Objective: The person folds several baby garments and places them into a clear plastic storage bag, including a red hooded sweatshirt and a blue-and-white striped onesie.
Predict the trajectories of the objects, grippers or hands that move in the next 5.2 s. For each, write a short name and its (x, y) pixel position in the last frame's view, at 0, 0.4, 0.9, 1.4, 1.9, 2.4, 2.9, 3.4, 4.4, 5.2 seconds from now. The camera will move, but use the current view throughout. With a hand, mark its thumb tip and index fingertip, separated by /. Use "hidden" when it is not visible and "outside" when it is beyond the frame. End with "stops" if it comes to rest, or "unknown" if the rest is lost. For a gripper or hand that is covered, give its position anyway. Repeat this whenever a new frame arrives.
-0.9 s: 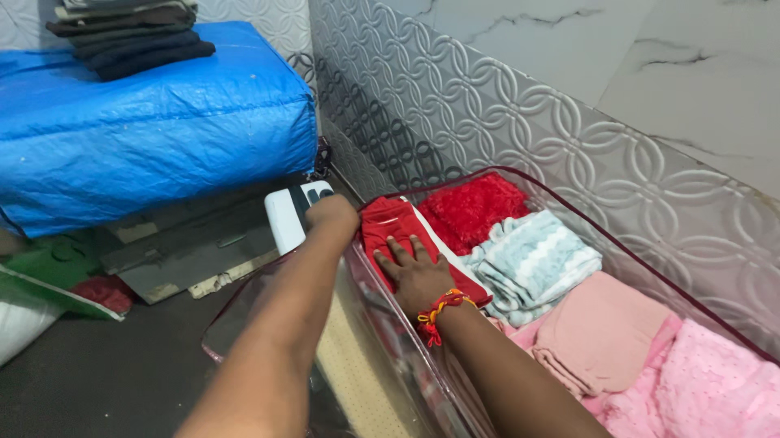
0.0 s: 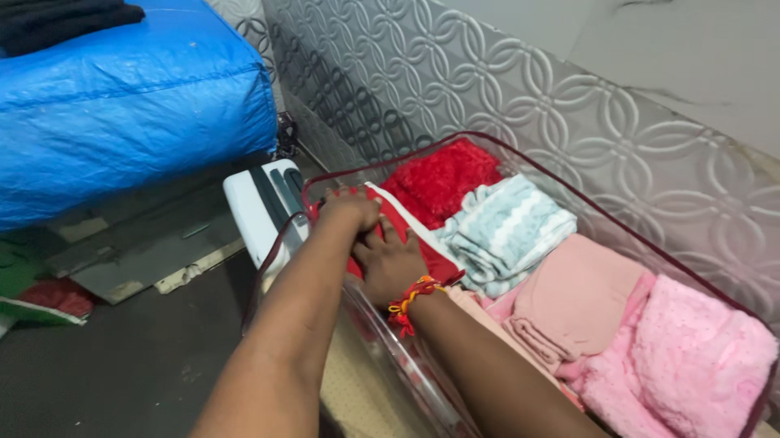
folded red garment with white stripe: (396, 237) (352, 249) (382, 227) (373, 242) (349, 226) (399, 293) (399, 293) hidden hidden hidden
clear storage bag with maroon trim: (530, 292) (530, 292) (512, 278) (520, 286) (566, 387) stops
left hand: (379, 204)/(363, 191) (349, 183)/(324, 171) (322, 187)/(318, 190) (322, 189)/(315, 186) (430, 250)/(387, 208) (623, 409)/(593, 312) outside outside outside outside
right hand: (342, 281)/(351, 239) (355, 266)/(347, 245) (339, 252)/(330, 217) (365, 213)/(359, 200) outside outside outside outside outside unknown

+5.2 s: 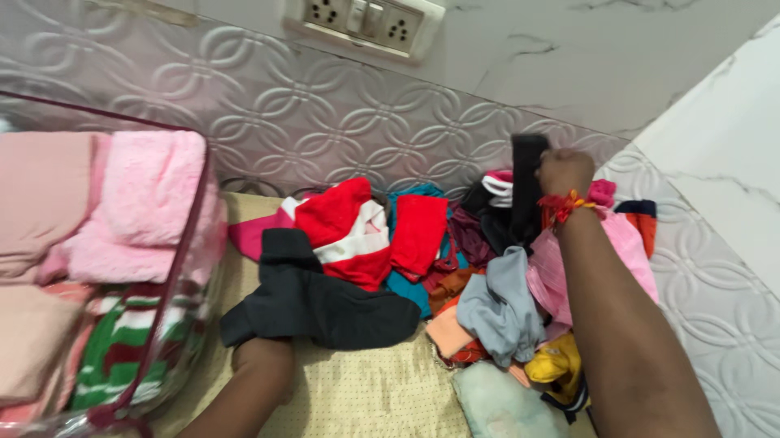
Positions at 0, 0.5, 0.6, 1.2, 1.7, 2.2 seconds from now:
charcoal baby pants: (319, 304) (319, 304) (319, 304) (282, 314) (270, 200) (259, 184)
dark navy velvet pants: (512, 207) (302, 172) (242, 223) (265, 216) (242, 161) (274, 155)
magenta garment with white cuffs: (591, 192) (482, 181) (467, 209) stops
pink ribbed garment: (597, 262) (597, 262) (597, 262) (597, 262) (597, 262) (620, 287)
left hand: (293, 405)/(278, 338) (284, 400)/(268, 335) (283, 398)/(266, 334) (281, 397)/(271, 323) (313, 255)/(273, 204) (295, 230)/(297, 179)
right hand: (542, 153)/(544, 165) (356, 41)/(348, 42) (375, 102)/(368, 80) (299, 297)/(268, 264) (293, 213)/(289, 184) (516, 246)/(557, 228)

